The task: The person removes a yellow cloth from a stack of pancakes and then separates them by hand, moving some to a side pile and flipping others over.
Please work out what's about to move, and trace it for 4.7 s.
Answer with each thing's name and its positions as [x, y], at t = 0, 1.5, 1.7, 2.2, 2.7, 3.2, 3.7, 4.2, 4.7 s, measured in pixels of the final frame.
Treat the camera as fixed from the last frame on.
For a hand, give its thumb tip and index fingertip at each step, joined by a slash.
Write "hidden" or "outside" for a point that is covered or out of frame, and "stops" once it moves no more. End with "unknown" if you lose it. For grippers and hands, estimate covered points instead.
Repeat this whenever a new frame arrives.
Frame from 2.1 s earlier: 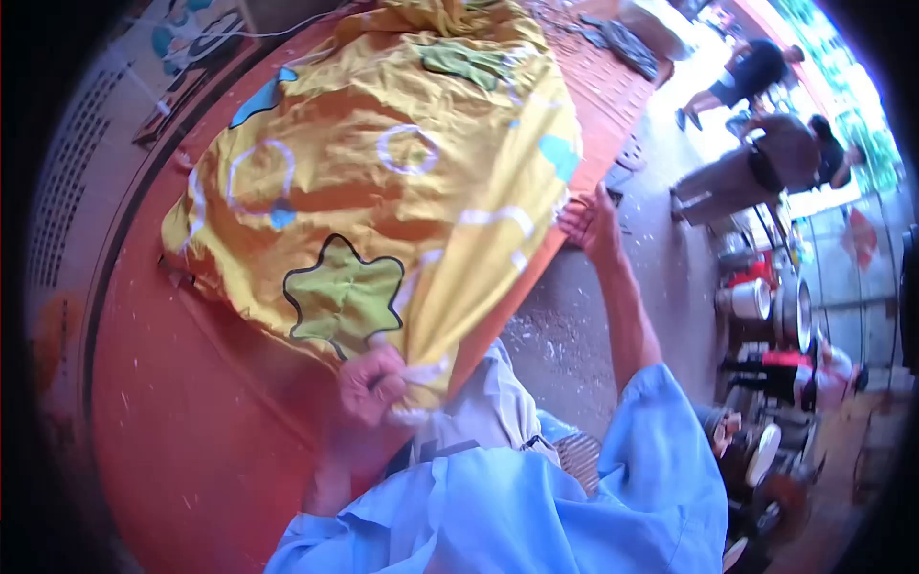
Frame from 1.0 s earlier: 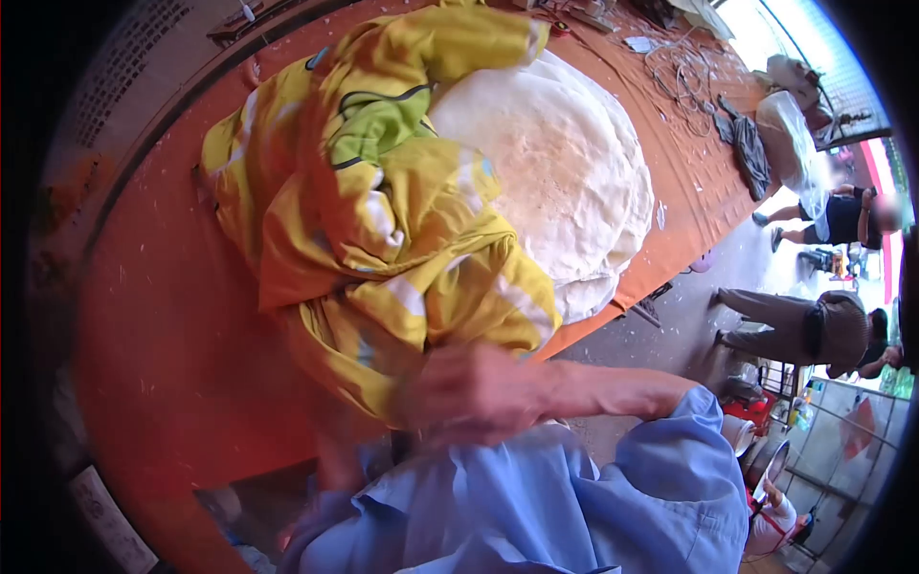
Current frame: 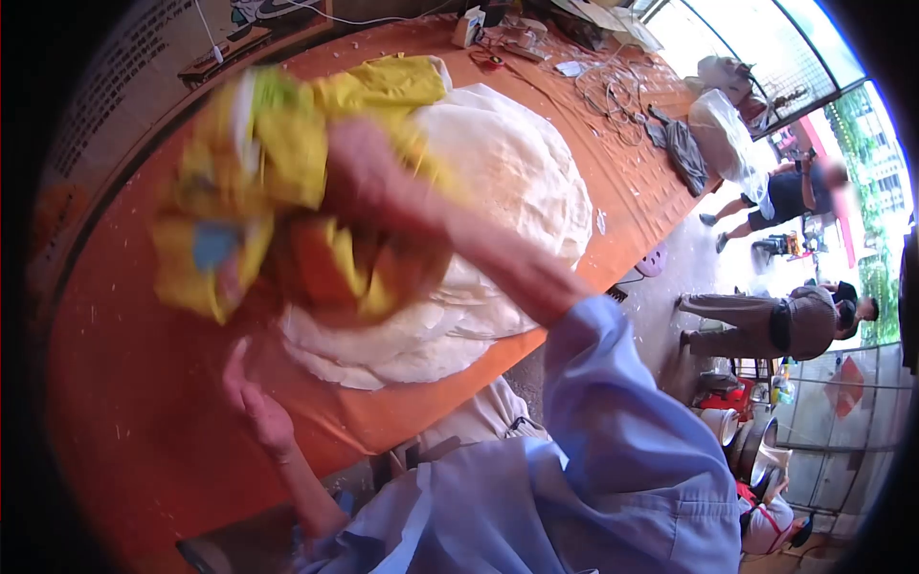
yellow patterned cloth: [294, 187] [684, 40] [644, 17] [578, 81] stops
stack of browned pancakes: [495, 165] [495, 165] [495, 165] [495, 165] [468, 205] [471, 205] [468, 205] [466, 195] [470, 217]
left hand: [241, 388]/[239, 346] [336, 314]/[321, 311] [343, 309]/[327, 304] [334, 320]/[321, 314] [433, 342]/[430, 335] [447, 280]/[457, 269] [467, 275]/[460, 262] [467, 268]/[458, 262] [427, 280]/[449, 253]
right hand: [303, 194]/[310, 170] [703, 24]/[710, 12] [655, 51]/[664, 35] [566, 241]/[574, 219] [537, 263]/[527, 247] [529, 264]/[525, 251] [511, 277]/[503, 243] [511, 217]/[509, 215] [511, 274]/[503, 258]

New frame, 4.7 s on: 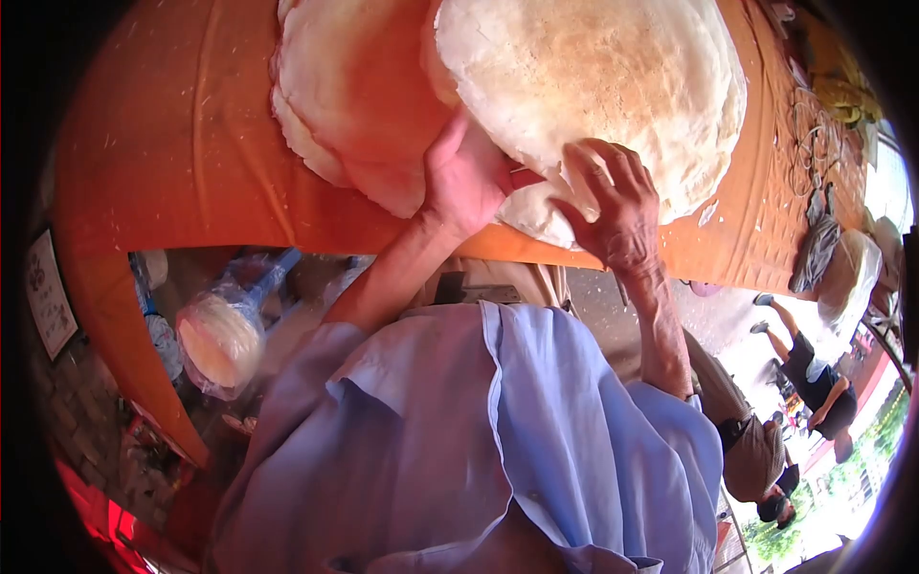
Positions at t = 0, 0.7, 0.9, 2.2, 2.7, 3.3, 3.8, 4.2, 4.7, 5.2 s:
stack of browned pancakes: [582, 75] [644, 45] [610, 33] [695, 48] [580, 76] [573, 75] [624, 53] [712, 58] [836, 94] [541, 96]
left hand: [456, 102]/[519, 92] [488, 123]/[506, 125] [465, 130]/[465, 134] [459, 157]/[467, 151] [500, 160]/[506, 162] [509, 145]/[529, 136] [474, 137]/[473, 124] [499, 124]/[509, 136] [485, 150]/[498, 162] [491, 209]/[509, 220]
right hand: [573, 177]/[580, 152] [672, 130]/[671, 120] [678, 97]/[680, 85] [703, 114]/[685, 85] [598, 157]/[588, 137] [585, 149]/[573, 121] [657, 121]/[664, 117] [746, 89]/[749, 69] [819, 123]/[829, 92] [543, 212]/[526, 187]

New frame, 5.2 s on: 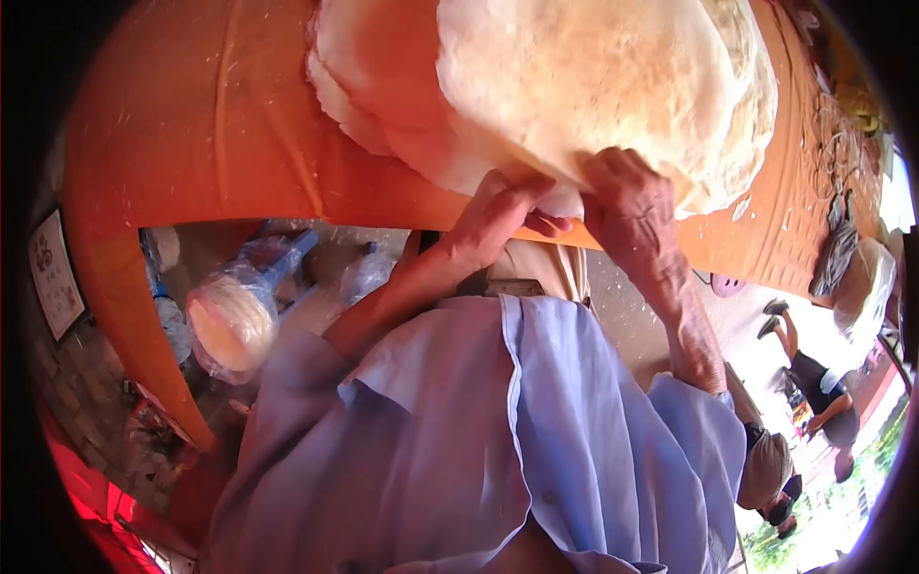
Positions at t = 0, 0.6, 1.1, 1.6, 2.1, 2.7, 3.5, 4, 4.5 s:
round batch of thin pancakes: hidden hidden hidden hidden hidden hidden hidden [618, 31] [602, 45]
stack of browned pancakes: [586, 79] [726, 64] [636, 22] [626, 26] [619, 29] [623, 15] outside outside [788, 4]
left hand: [549, 180]/[564, 194] [550, 137]/[561, 128] [539, 65]/[541, 66] [560, 60]/[565, 69] [561, 56]/[569, 56] [577, 35]/[579, 30] [589, 51]/[597, 35] [573, 68]/[582, 65] [499, 109]/[509, 95]
right hand: [600, 187]/[585, 160] [837, 78]/[823, 52] [687, 63]/[662, 48] [655, 67]/[639, 50] [585, 66]/[598, 28] [606, 54]/[614, 38] [626, 59]/[621, 49] [763, 2]/[756, 5] unknown

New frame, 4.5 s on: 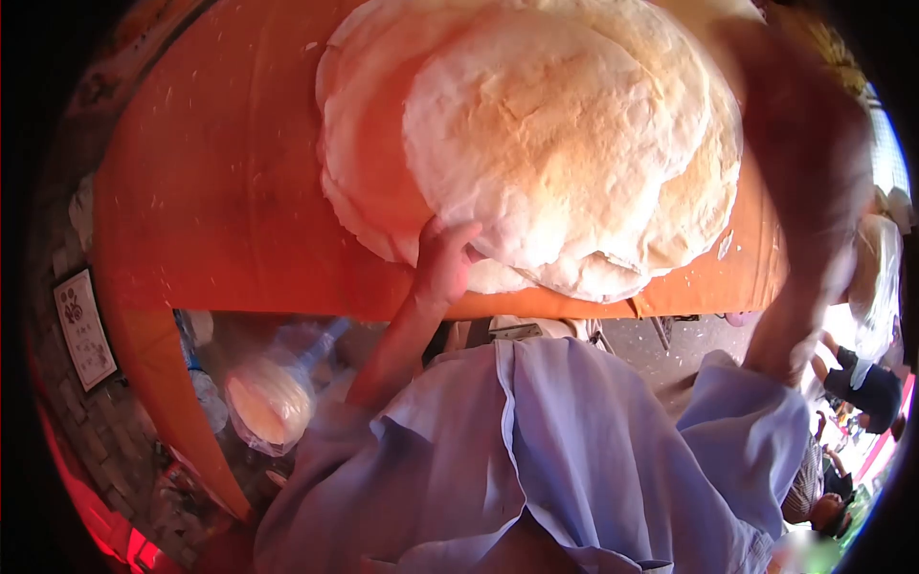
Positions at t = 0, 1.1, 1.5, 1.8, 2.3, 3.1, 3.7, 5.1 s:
round batch of thin pancakes: [553, 143] [474, 167] [476, 165] [472, 164] [443, 156] [442, 175] [263, 215] [257, 229]
stack of browned pancakes: [711, 29] [629, 69] [629, 69] [629, 69] [629, 69] [629, 69] [629, 69] [594, 86]
left hand: [477, 222]/[485, 206] [362, 219]/[363, 196] [382, 239]/[370, 220] [391, 224]/[373, 210] outside [357, 226]/[344, 212] [195, 266]/[191, 248] [436, 240]/[437, 224]
right hand: [748, 66]/[724, 28] [620, 93]/[625, 95] [547, 94]/[581, 80] [543, 95]/[577, 81] [541, 89]/[568, 88] [542, 114]/[542, 110] [306, 159]/[311, 151] [595, 169]/[578, 126]

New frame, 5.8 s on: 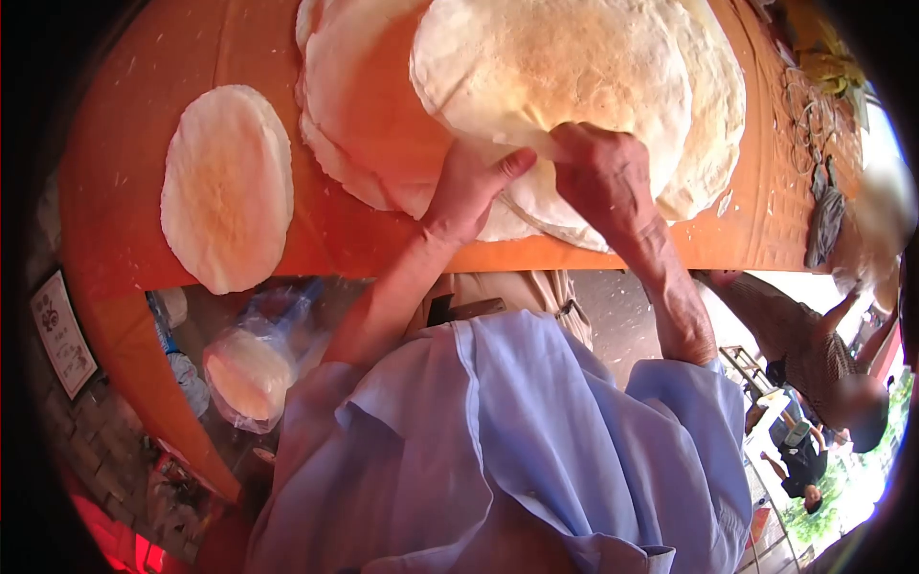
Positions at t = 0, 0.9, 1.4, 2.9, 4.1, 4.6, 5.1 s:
stack of browned pancakes: [549, 72] [661, 104] [548, 94] [637, 105] [721, 119] [622, 120] [736, 143]
left hand: [527, 145]/[528, 146] [479, 177]/[486, 159] [429, 158]/[463, 151] [578, 145]/[575, 133] [574, 192]/[574, 184] [599, 179]/[603, 168] [589, 142]/[608, 132]
right hand: [569, 148]/[572, 153] [750, 70]/[744, 59] [548, 192]/[550, 196] [670, 179]/[664, 151] [734, 173]/[735, 153] [690, 200]/[684, 186] [756, 191]/[766, 162]

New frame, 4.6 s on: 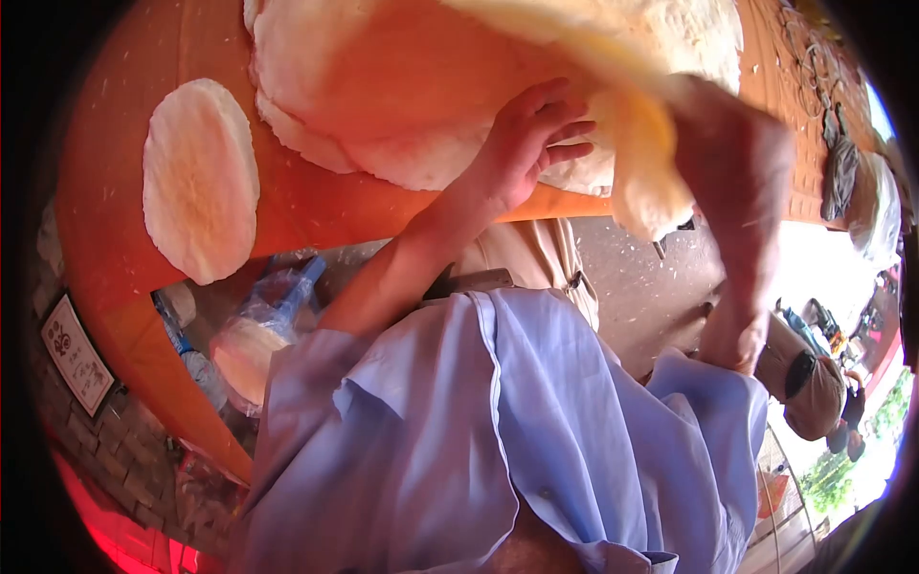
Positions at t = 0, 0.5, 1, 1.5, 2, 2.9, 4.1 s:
round batch of thin pancakes: hidden [660, 144] [595, 118] [489, 97] [361, 120] [346, 132] [179, 226]
stack of browned pancakes: [589, 36] [727, 41] [680, 29] [725, 27] outside [403, 18] [403, 18]
left hand: [567, 102]/[575, 93] [540, 54]/[572, 49] [488, 1]/[509, 3] [361, 75]/[359, 79] [274, 172]/[281, 152] [276, 202]/[265, 169] [164, 284]/[156, 277]
right hand: [678, 108]/[668, 91] [759, 71]/[765, 40] outside unknown

